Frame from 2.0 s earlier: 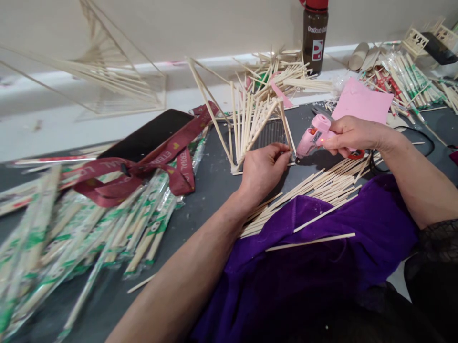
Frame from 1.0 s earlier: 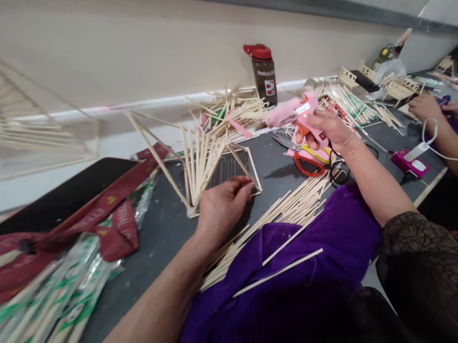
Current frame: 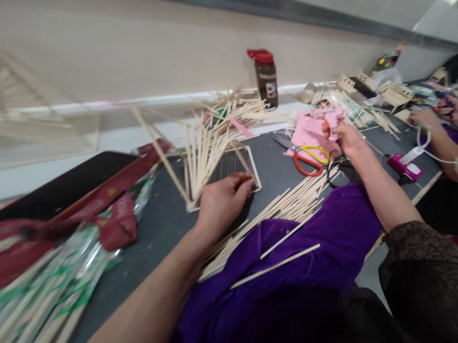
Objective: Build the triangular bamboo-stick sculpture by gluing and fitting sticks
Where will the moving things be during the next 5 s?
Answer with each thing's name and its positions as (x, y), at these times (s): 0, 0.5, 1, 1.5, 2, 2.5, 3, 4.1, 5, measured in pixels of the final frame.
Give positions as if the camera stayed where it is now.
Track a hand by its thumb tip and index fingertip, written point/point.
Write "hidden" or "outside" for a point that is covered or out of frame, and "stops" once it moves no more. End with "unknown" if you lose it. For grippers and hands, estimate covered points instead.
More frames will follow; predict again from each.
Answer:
pink hot glue gun: (329, 120) (324, 129) stops
left hand: (254, 180)/(257, 181) (256, 191)/(256, 183) (255, 189)/(256, 186) (254, 188)/(258, 185) (256, 188)/(258, 184) (256, 187)/(259, 185) (255, 187)/(259, 185) (255, 187)/(259, 187) (254, 188)/(252, 190)
right hand: (332, 130)/(330, 127) (305, 152)/(304, 154) (257, 178)/(254, 180) (256, 176)/(255, 180) (268, 184)/(266, 183) (264, 182)/(265, 182) stops

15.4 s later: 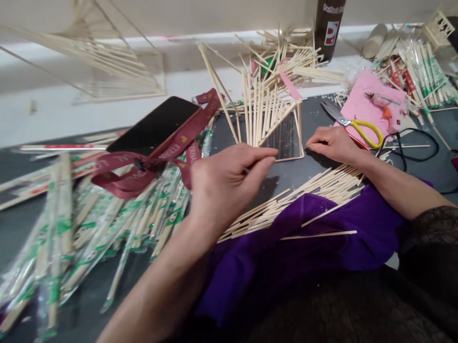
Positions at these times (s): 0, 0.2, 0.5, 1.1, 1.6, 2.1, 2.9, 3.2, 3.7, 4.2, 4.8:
triangular bamboo-stick sculpture: (266, 114) (266, 114) (263, 116) (270, 124) (271, 129) (270, 130) (268, 128) (269, 127) (270, 123) (269, 132) (271, 133)
left hand: (271, 157)/(277, 156) (218, 149)/(208, 140) (247, 152)/(225, 129) (254, 157)/(248, 149) (255, 160)/(252, 158) (259, 162)/(256, 159) (260, 161)/(257, 159) (239, 156)/(235, 150) (225, 142)/(224, 131) (233, 130)/(239, 129) (238, 128)/(239, 125)
right hand: (308, 147)/(306, 152) (307, 155)/(303, 151) (299, 152)/(296, 155) (312, 138)/(306, 135) (317, 145)/(312, 143) (314, 144)/(312, 146) (320, 145)/(311, 145) (318, 143)/(314, 145) (318, 143)/(315, 144) (313, 154)/(309, 158) (311, 156)/(310, 158)

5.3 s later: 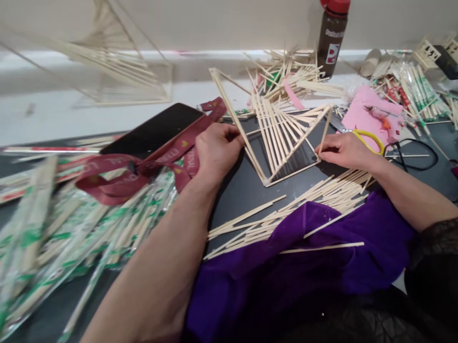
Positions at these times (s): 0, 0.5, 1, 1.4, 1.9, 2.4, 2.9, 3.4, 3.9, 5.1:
triangular bamboo-stick sculpture: (278, 135) (276, 135) (275, 134) (280, 134) (279, 140) (277, 142) (277, 138) (273, 142) (281, 133) (280, 120)
left hand: (244, 136)/(243, 131) (245, 136)/(243, 132) (244, 136)/(242, 131) (244, 136)/(245, 132) (242, 134)/(244, 130) (238, 133)/(242, 128) (239, 130)/(242, 125) (239, 132)/(241, 124) (233, 127)/(238, 119) outside
right hand: (323, 155)/(319, 158) (323, 160)/(321, 161) (322, 160)/(321, 159) (323, 160)/(323, 161) (319, 168)/(319, 171) (318, 166)/(317, 170) (322, 159)/(319, 162) (324, 163)/(317, 168) (329, 151)/(323, 152) unknown

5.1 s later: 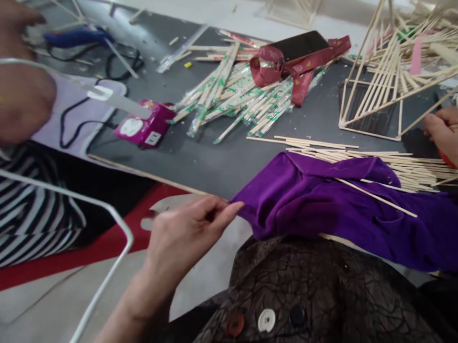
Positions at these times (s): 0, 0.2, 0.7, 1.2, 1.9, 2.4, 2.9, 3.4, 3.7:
purple cloth: (340, 202) (338, 200) (332, 201) (317, 195) (323, 207) (342, 236) (347, 227) (336, 217) (337, 226)
left hand: (240, 201)/(229, 213) (250, 222)/(244, 227) (245, 212)/(244, 222) (201, 186)/(199, 195) (328, 226)/(328, 197) (311, 239)/(332, 249) (335, 248)/(342, 236) (340, 246)/(339, 236) (331, 249)/(338, 248)

